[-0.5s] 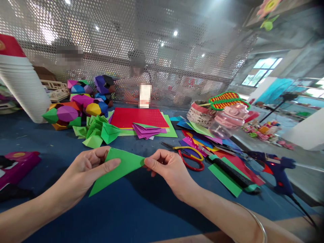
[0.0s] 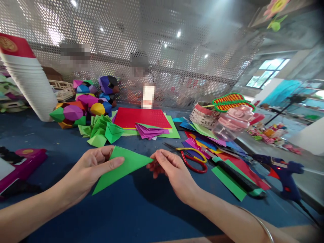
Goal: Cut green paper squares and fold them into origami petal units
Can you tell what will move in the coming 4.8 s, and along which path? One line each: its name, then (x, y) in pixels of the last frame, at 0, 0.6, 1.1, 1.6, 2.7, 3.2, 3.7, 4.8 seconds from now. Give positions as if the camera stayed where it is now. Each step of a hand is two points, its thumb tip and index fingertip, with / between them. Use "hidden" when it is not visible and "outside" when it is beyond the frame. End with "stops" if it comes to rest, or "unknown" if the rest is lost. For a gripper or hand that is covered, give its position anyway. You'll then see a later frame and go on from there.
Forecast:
green folded paper square: (123, 166) (128, 188) (128, 189) (129, 188) (117, 193) stops
scissors with red and yellow handles: (188, 155) (188, 155) (188, 155) (188, 155) (181, 155) (141, 174) (141, 180) (152, 176)
left hand: (129, 161)/(124, 162) (132, 179)/(122, 186) (129, 179)/(134, 176) (122, 186)/(133, 192) (122, 196)/(125, 196) (121, 200)/(125, 197) (121, 202)/(129, 193) (120, 184)/(126, 193)
right hand: (153, 150)/(150, 161) (139, 177)/(145, 184) (142, 178)/(143, 183) (139, 179)/(144, 184) (170, 161)/(171, 151) (125, 172)/(127, 170) (127, 184)/(125, 180) (137, 177)/(138, 174)

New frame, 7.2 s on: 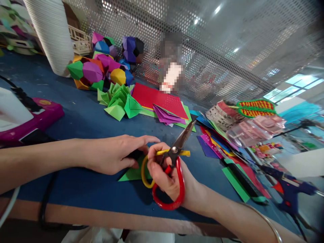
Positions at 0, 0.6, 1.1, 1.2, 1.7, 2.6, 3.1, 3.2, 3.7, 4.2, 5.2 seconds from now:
green folded paper square: (136, 173) (136, 173) (136, 173) (136, 173) (136, 173) (136, 173) (136, 173) (136, 173) (136, 173) (136, 173) (141, 162)
scissors with red and yellow handles: (170, 163) (170, 162) (165, 163) (156, 163) (151, 162) (174, 164) (173, 167) (154, 165) (173, 167) (205, 162) (214, 159)
left hand: (135, 163)/(162, 145) (136, 159)/(163, 151) (135, 159)/(162, 151) (131, 159)/(159, 158) (130, 158)/(161, 148) (136, 150)/(164, 142) (137, 151)/(163, 142) (137, 154)/(162, 142) (135, 149)/(162, 143) (135, 151)/(163, 141) (154, 131)/(156, 128)
right hand: (148, 167)/(150, 160) (148, 161)/(149, 157) (143, 163)/(144, 157) (137, 165)/(139, 158) (130, 166)/(132, 158) (154, 164)/(156, 158) (153, 170)/(156, 161) (135, 171)/(135, 160) (156, 166)/(156, 159) (194, 164)/(190, 157) (150, 159)/(151, 151)

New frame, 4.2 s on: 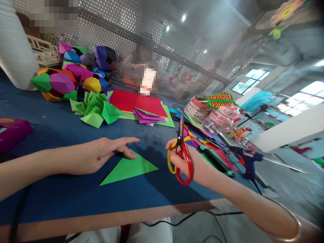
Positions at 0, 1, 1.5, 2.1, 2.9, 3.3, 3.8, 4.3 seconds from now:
green folded paper square: (131, 168) (117, 161) (125, 152) (126, 144) (131, 155) (134, 142) (137, 153) (138, 152)
scissors with red and yellow handles: (180, 152) (191, 148) stops
left hand: (116, 154)/(141, 140) (129, 132)/(134, 129) (135, 142)/(137, 133) (129, 133)/(130, 131) (133, 144)/(136, 137) (127, 131)/(127, 117) (128, 166)/(140, 160) (127, 160)/(128, 162)
right hand: (171, 156)/(168, 150) (132, 158)/(131, 151) (149, 145)/(142, 155) (140, 152)/(138, 153) (137, 157)/(136, 154) (141, 147)/(143, 150) (143, 164)/(141, 161) (146, 161)/(147, 167)

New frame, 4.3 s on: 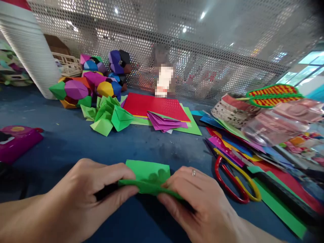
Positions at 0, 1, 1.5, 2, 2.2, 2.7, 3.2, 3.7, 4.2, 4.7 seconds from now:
green folded paper square: (148, 178) (150, 183) (149, 187) (150, 190) (150, 190) (148, 194) (148, 196) (142, 208) (143, 207) (149, 209)
left hand: (134, 185)/(136, 187) (140, 176)/(139, 169) (139, 180)/(136, 178) (141, 181)/(137, 180) (141, 183)/(136, 182) (141, 182)/(133, 191) (139, 182)/(131, 192) (136, 187)/(124, 203) (132, 184)/(128, 192) (123, 208)/(146, 228)
right hand: (161, 191)/(163, 200) (157, 182)/(157, 178) (156, 181)/(160, 187) (158, 179)/(162, 190) (158, 179)/(162, 190) (158, 180)/(162, 193) (156, 182)/(160, 194) (152, 193)/(160, 203) (159, 190)/(161, 193) (158, 189)/(160, 188)

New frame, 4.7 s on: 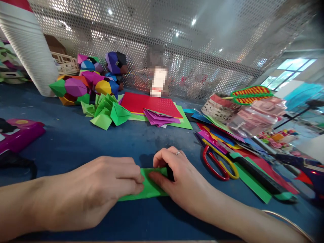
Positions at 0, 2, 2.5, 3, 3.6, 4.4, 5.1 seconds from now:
green folded paper square: (147, 186) (146, 183) (144, 183) (140, 185) (146, 184) (141, 181) (141, 181)
scissors with red and yellow handles: (215, 154) (215, 154) (215, 154) (215, 154) (215, 154) (214, 152) (206, 178)
right hand: (154, 172)/(157, 170) (163, 200)/(147, 205) (168, 205)/(149, 199) (168, 200)/(148, 196) (163, 180)/(154, 176) (223, 160)/(216, 147) (183, 174)/(182, 164)

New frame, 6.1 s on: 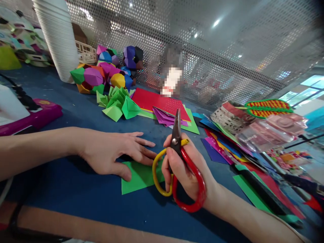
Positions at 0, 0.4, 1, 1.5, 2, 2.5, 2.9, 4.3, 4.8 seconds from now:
green folded paper square: (144, 175) (144, 175) (144, 175) (144, 175) (144, 175) (144, 175) (147, 164) (156, 134) (155, 138)
scissors with red and yellow handles: (177, 160) (192, 154) (179, 163) (125, 165) (174, 157) (214, 158) (216, 161) (242, 176) (242, 176)
left hand: (132, 179)/(165, 172) (130, 180)/(162, 165) (132, 180)/(161, 168) (128, 162)/(151, 170) (132, 170)/(160, 169) (133, 171)/(164, 167) (140, 152)/(162, 151) (158, 132)/(144, 145) (158, 137)/(143, 147)
right hand: (166, 146)/(164, 148) (182, 141)/(181, 145) (171, 145)/(173, 150) (127, 151)/(129, 156) (169, 144)/(170, 147) (195, 153)/(198, 152) (210, 162)/(203, 151) (165, 135)/(167, 132) (161, 139)/(160, 136)

